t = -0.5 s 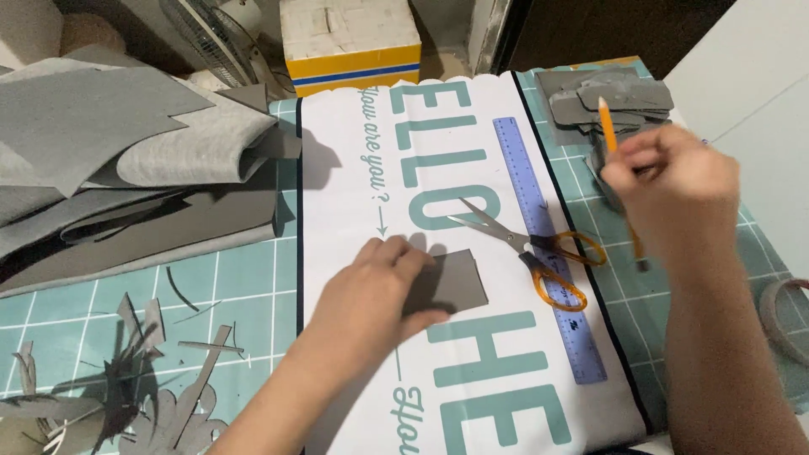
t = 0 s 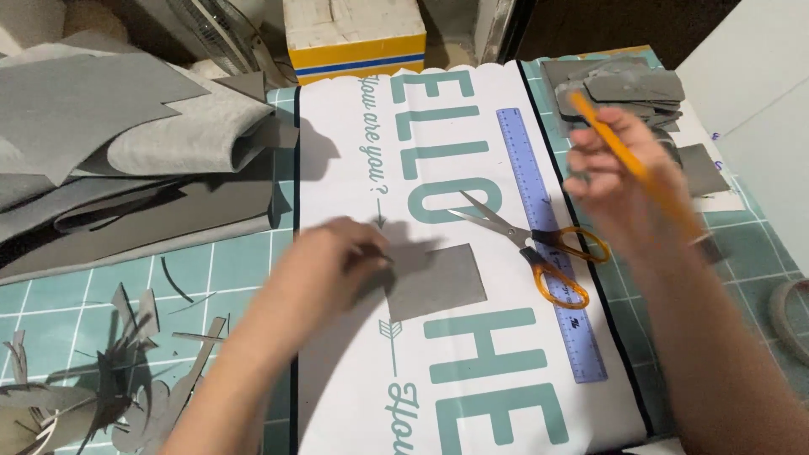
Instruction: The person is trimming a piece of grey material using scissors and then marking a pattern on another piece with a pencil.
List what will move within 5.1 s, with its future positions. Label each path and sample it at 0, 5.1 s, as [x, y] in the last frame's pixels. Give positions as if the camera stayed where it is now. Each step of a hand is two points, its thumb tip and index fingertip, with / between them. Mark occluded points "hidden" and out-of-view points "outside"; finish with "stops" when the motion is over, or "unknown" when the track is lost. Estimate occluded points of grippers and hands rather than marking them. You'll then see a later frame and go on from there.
yellow pencil: [638, 168] [501, 281]
grey fabric-backed rectangle: [435, 282] [468, 323]
left hand: [384, 268]/[387, 257] [478, 332]/[465, 337]
right hand: [632, 150]/[599, 116] [448, 270]/[483, 292]

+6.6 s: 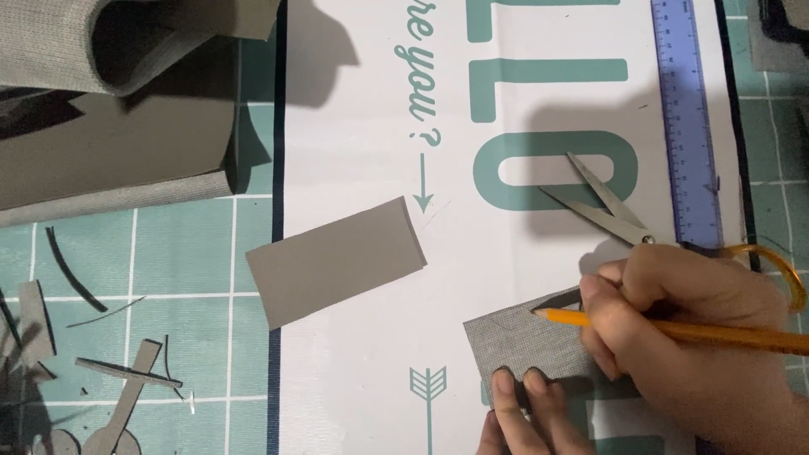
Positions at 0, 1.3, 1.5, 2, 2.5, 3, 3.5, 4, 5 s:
yellow pencil: [683, 331] [709, 294] [739, 260] [788, 385] [755, 371] [751, 367] [764, 341] [762, 335] [784, 315]
grey fabric-backed rectangle: [536, 350] [548, 346] [554, 341] [552, 351] [540, 349] stops
orange-handled scissors: [647, 239] [647, 239] [647, 239] [647, 239] [647, 239] [647, 239] [692, 218] [695, 215] [719, 209]
left hand: [557, 390]/[531, 384] [548, 381]/[529, 381] [564, 388]/[540, 375] [579, 412]/[569, 356] [567, 381]/[560, 350] [572, 381]/[567, 356] [567, 385]/[560, 353] [571, 376]/[560, 353] [568, 375]/[561, 353]
right hand: [586, 279]/[668, 334] [625, 241]/[679, 312] [650, 200]/[649, 229] [625, 301]/[639, 362] [603, 298]/[621, 358] [624, 298]/[683, 368] [642, 264]/[699, 342] [643, 264]/[684, 338] [675, 247]/[708, 322]

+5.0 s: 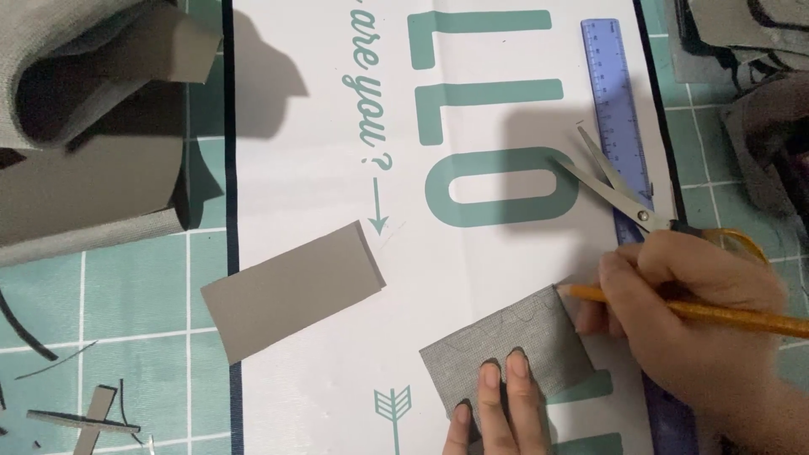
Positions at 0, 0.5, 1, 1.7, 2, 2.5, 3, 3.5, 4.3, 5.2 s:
yellow pencil: [698, 312] [801, 236] [700, 367] [624, 408] [619, 415] [622, 414] [621, 411] [618, 417] [628, 408] [629, 412]
left hand: [529, 380]/[520, 360] [528, 404]/[545, 391] [520, 436]/[538, 414] [529, 412]/[520, 408] [531, 414]/[526, 409] [531, 412]/[519, 403] [538, 407]/[521, 408] [535, 406]/[524, 405] [540, 405]/[525, 413] [546, 405]/[523, 413]
right hand: [605, 254]/[637, 323] [737, 167]/[747, 211] [534, 317]/[577, 382] [481, 349]/[547, 413] [479, 346]/[528, 426] [499, 351]/[541, 424] [499, 339]/[554, 416] [498, 337]/[545, 416] [520, 328]/[556, 413] [525, 329]/[559, 415]

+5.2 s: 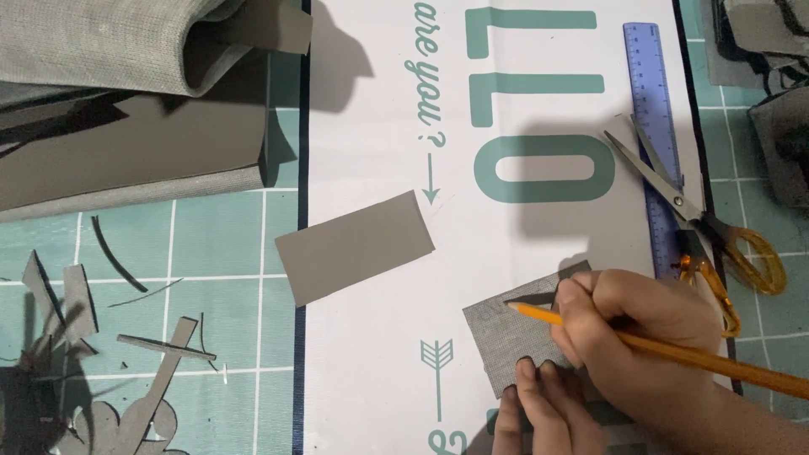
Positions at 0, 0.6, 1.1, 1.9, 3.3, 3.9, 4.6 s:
yellow pencil: [662, 349] [661, 339] [665, 337] [674, 338] [680, 323] [683, 327] [693, 324]
left hand: [573, 368]/[551, 373] [570, 376]/[557, 371] [566, 378]/[543, 370] [569, 377]/[554, 375] [562, 379]/[553, 338] stops
right hand: [568, 281]/[597, 354] [575, 275]/[613, 340] [577, 271]/[621, 332] [589, 275]/[640, 335] [579, 268]/[631, 323] [585, 261]/[620, 326] [595, 260]/[642, 328]

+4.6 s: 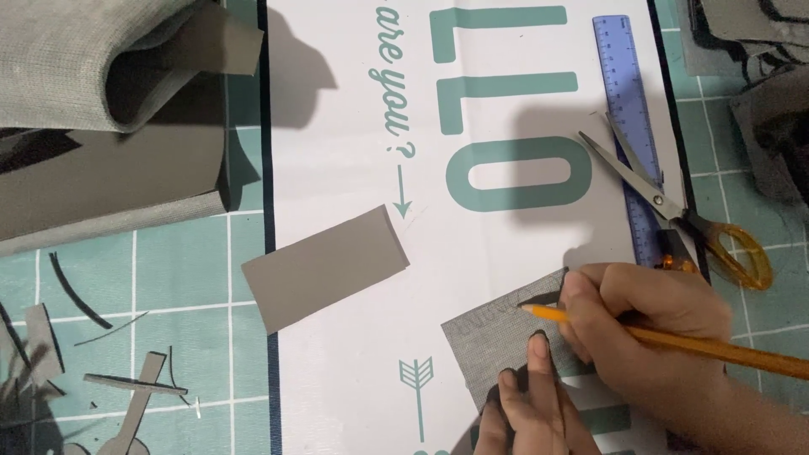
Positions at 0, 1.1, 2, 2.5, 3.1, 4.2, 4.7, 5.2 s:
yellow pencil: [670, 341] [677, 337] [708, 279] [745, 316] [709, 318] [710, 328] [713, 319] [734, 330]
grey fabric-backed rectangle: [522, 340] [522, 340] [528, 340] [544, 346] [532, 346] stops
left hand: [551, 387]/[535, 348] [559, 401]/[548, 366] [556, 393]/[554, 379] [565, 402]/[575, 367] [559, 408]/[564, 362] [562, 410]/[564, 367] [557, 408]/[565, 366] [564, 405]/[568, 369]
right hand: [569, 275]/[618, 345] [575, 268]/[627, 341] [590, 226]/[595, 249] [571, 267]/[635, 288] [564, 275]/[637, 321] [579, 272]/[645, 325] [585, 261]/[651, 318] [597, 259]/[651, 325]

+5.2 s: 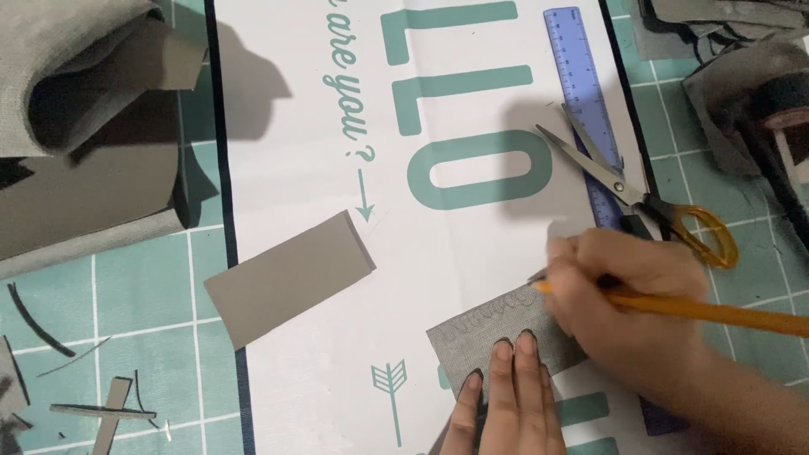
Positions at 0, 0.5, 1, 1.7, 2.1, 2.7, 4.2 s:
yellow pencil: [680, 310] [703, 307] [694, 315] [701, 301] [699, 306] [701, 307] [722, 301]
left hand: [535, 398]/[537, 361] [539, 385]/[540, 361] [536, 384]/[538, 360] [540, 387]/[540, 362] [540, 384]/[540, 360] [537, 381]/[541, 360] [542, 398]/[544, 361]
right hand: [550, 249]/[603, 310] [548, 254]/[599, 316] [551, 255]/[620, 304] [555, 247]/[599, 315] [562, 244]/[599, 313] [566, 244]/[630, 304] [584, 227]/[637, 297]

